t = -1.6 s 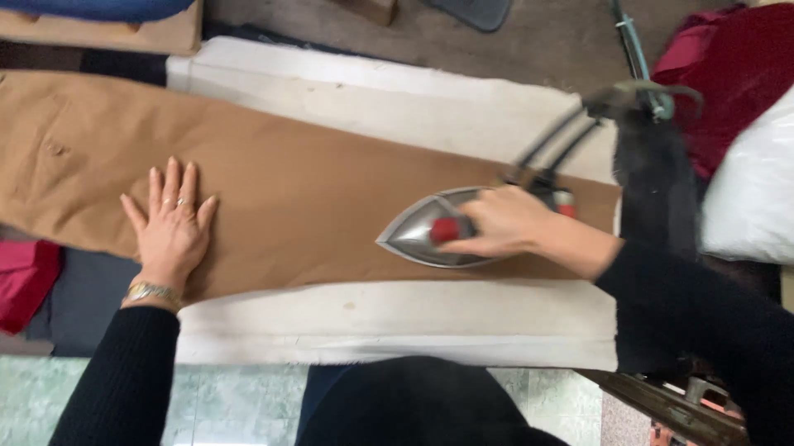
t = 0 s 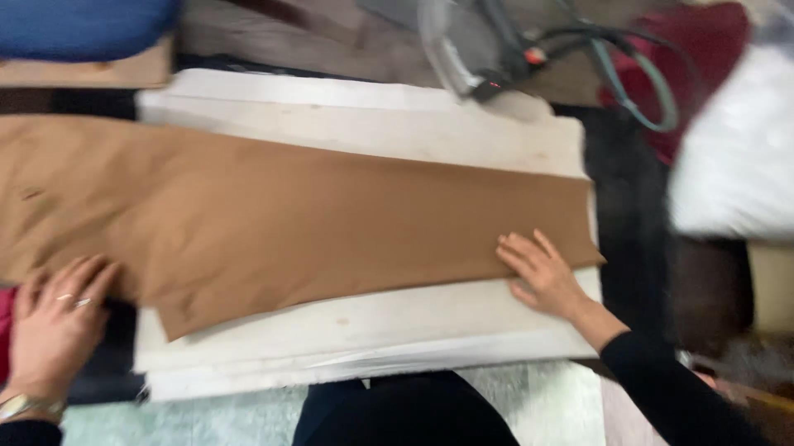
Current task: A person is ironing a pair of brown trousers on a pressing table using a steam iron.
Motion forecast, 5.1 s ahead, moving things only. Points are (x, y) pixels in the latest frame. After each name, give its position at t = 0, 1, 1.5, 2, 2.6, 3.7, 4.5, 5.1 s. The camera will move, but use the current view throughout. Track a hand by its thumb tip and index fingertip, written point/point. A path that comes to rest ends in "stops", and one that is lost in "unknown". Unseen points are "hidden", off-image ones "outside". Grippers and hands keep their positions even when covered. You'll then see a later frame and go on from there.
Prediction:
brown trousers: (248, 217) (260, 208) (277, 205) (272, 208) (264, 209) (294, 220) stops
right hand: (511, 278)/(501, 249) (670, 203)/(680, 190) (571, 199)/(570, 206) (575, 209)/(585, 226) (594, 214)/(598, 238) (420, 226)/(423, 190) (509, 32)/(521, 16) (466, 10)/(496, 44)

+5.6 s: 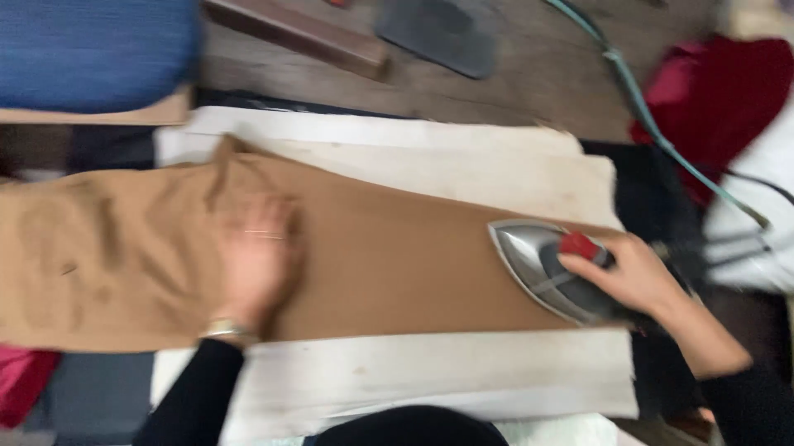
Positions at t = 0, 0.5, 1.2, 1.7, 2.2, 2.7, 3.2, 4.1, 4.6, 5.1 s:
brown trousers: (323, 258) (323, 258) (265, 264) (235, 271) (214, 280) (192, 291) (172, 256) (203, 276) (243, 264) (261, 254)
steam iron: (568, 273) (424, 256) (379, 263) (305, 221) (321, 260) (279, 257) (244, 289) (300, 240) (442, 179) (483, 77)
left hand: (299, 240)/(292, 209) (134, 201)/(85, 169) outside outside outside outside outside outside outside outside
right hand: (563, 262)/(569, 258) (375, 248)/(414, 257) (312, 255)/(362, 271) (226, 214)/(292, 217) (244, 274)/(298, 262) (207, 276)/(267, 261) (164, 327)/(230, 296) (225, 224)/(284, 239) (412, 125)/(449, 161) (459, 17)/(487, 52)

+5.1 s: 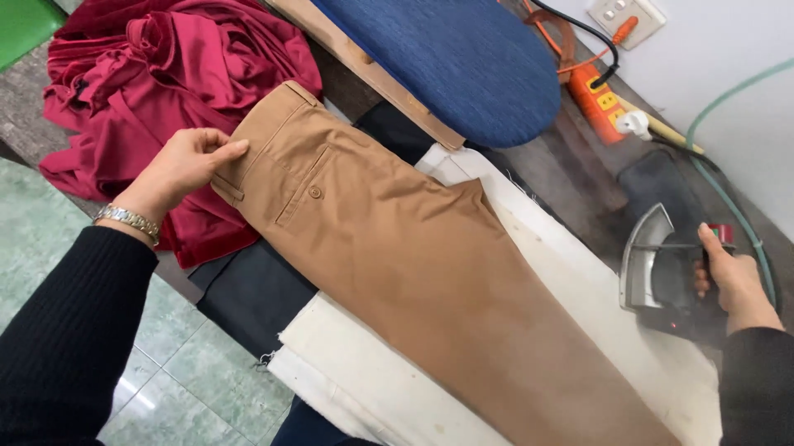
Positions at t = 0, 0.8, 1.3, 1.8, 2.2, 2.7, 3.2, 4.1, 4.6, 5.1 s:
brown trousers: (440, 285) (448, 338) (454, 321) (452, 427) outside hidden outside outside outside (475, 412)
steam iron: (676, 273) (658, 288) stops
left hand: (247, 143)/(240, 159) (269, 97)/(271, 111) (242, 60)/(217, 69) (355, 216)/(347, 191) (251, 258)/(265, 215) outside outside outside unknown
right hand: (697, 223)/(701, 262) (558, 398)/(555, 392) outside (300, 343)/(409, 293) outside unknown

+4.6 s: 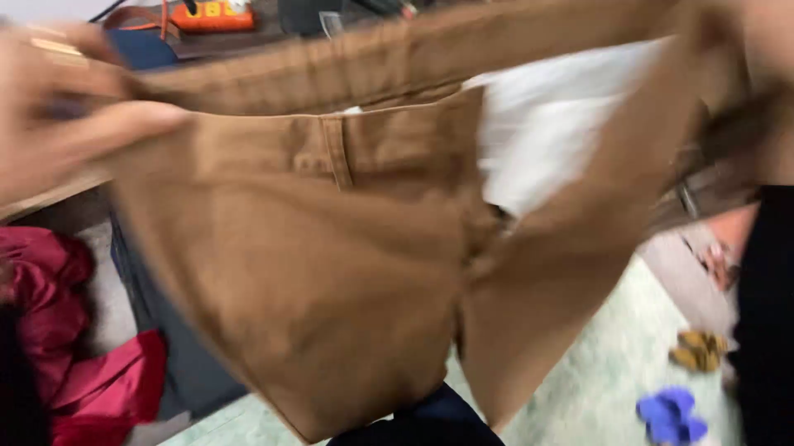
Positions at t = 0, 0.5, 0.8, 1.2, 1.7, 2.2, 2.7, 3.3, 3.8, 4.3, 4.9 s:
brown trousers: (413, 316) (398, 208) (398, 208) (395, 194) (389, 193) (387, 191) (387, 192) (384, 184) (383, 180) (384, 180) (389, 188)

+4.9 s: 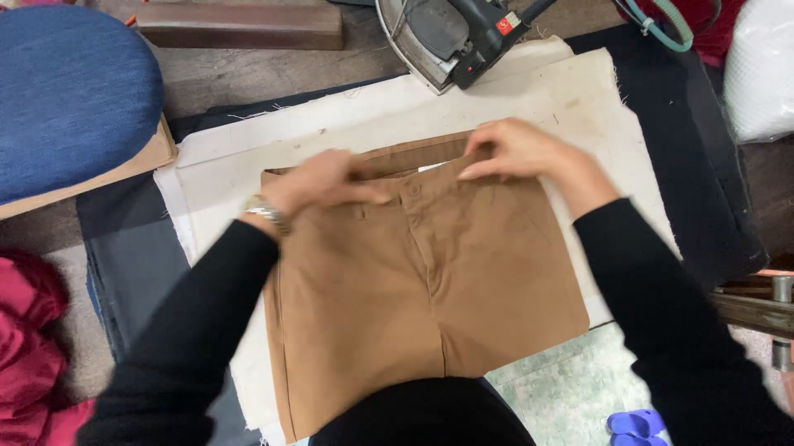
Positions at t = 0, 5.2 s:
brown trousers: (428, 282) (388, 232)
steam iron: (444, 37) (523, 4)
left hand: (388, 203)/(368, 191) (255, 362)/(239, 359)
right hand: (466, 180)/(470, 165) outside

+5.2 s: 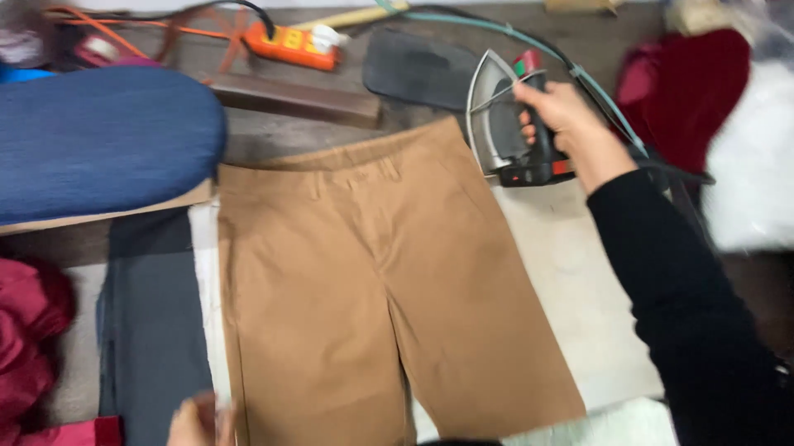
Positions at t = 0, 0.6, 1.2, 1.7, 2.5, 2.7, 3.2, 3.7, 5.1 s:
brown trousers: (385, 291) (381, 295) (383, 290) (387, 291) (378, 298) (382, 305) (399, 305) (393, 304) (405, 306)
steam iron: (521, 124) (539, 362) (517, 311) (528, 359) (424, 291) (404, 238) (452, 229) (456, 351) outside
left hand: (232, 406)/(217, 400) (410, 163)/(385, 159) (439, 139)/(429, 138) (411, 169)/(375, 168) (394, 156)/(387, 162) (394, 156)/(387, 163) (393, 153)/(390, 160) (378, 149)/(369, 155) (326, 182)/(318, 168)
right hand: (511, 86)/(524, 98) (543, 332)/(564, 371) (518, 273)/(529, 312) (534, 328)/(546, 376) (418, 267)/(447, 294) (396, 220)/(426, 246) (442, 196)/(468, 231) (445, 315)/(481, 353) outside

